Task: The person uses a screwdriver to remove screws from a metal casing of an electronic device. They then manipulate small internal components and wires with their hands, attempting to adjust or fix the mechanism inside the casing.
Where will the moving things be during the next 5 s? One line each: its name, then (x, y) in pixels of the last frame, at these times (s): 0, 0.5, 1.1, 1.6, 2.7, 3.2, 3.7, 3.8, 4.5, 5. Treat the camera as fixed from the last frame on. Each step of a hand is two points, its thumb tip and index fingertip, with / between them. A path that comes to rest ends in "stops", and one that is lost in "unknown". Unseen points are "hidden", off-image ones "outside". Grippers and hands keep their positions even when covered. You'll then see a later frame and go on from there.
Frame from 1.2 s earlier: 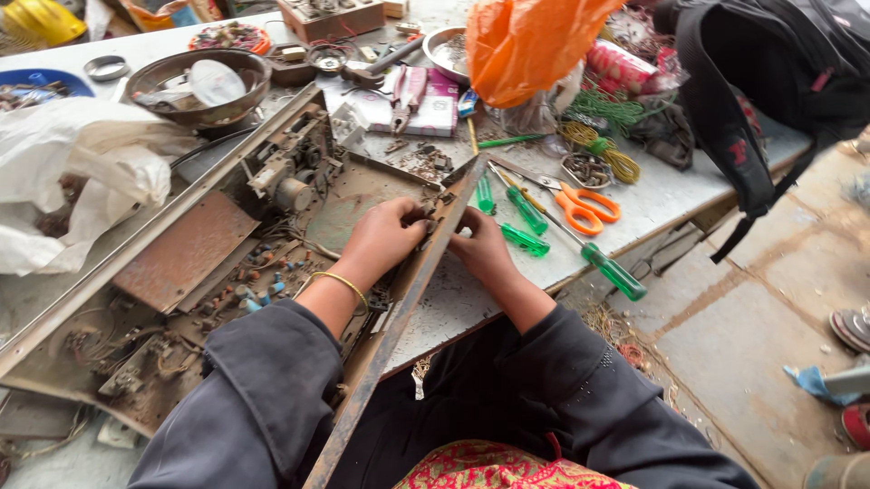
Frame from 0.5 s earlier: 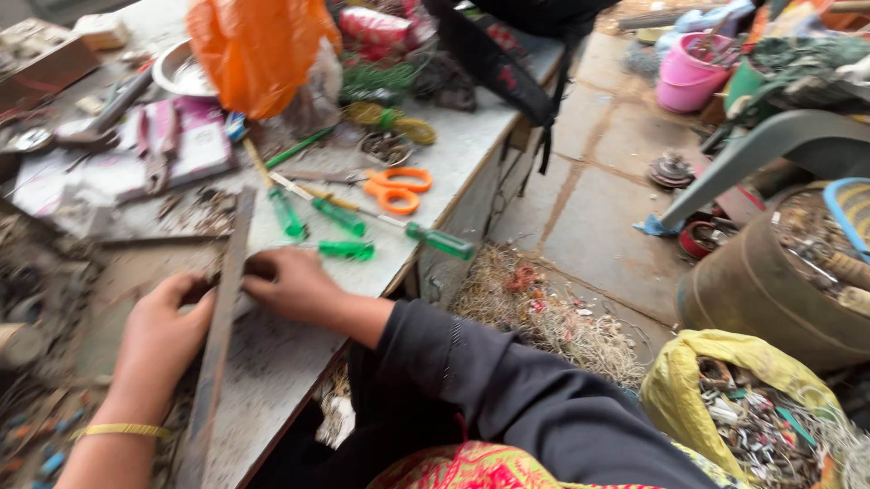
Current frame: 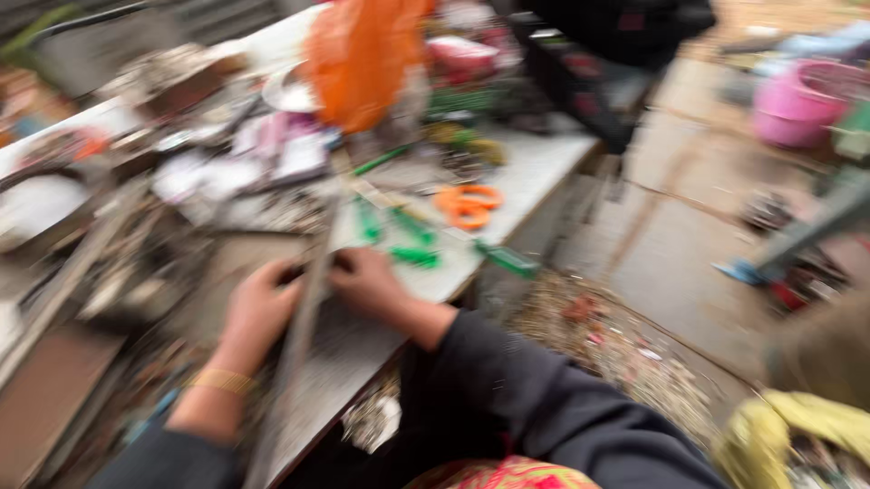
left hand: (299, 281)/(293, 268) (299, 278)/(297, 266) (288, 283)/(290, 270) (295, 283)/(294, 270) (257, 262)/(260, 263) outside outside outside outside outside
right hand: (330, 273)/(330, 268) (326, 271)/(323, 263) (333, 275)/(329, 263) (327, 282)/(327, 265) (347, 262)/(342, 254) unknown

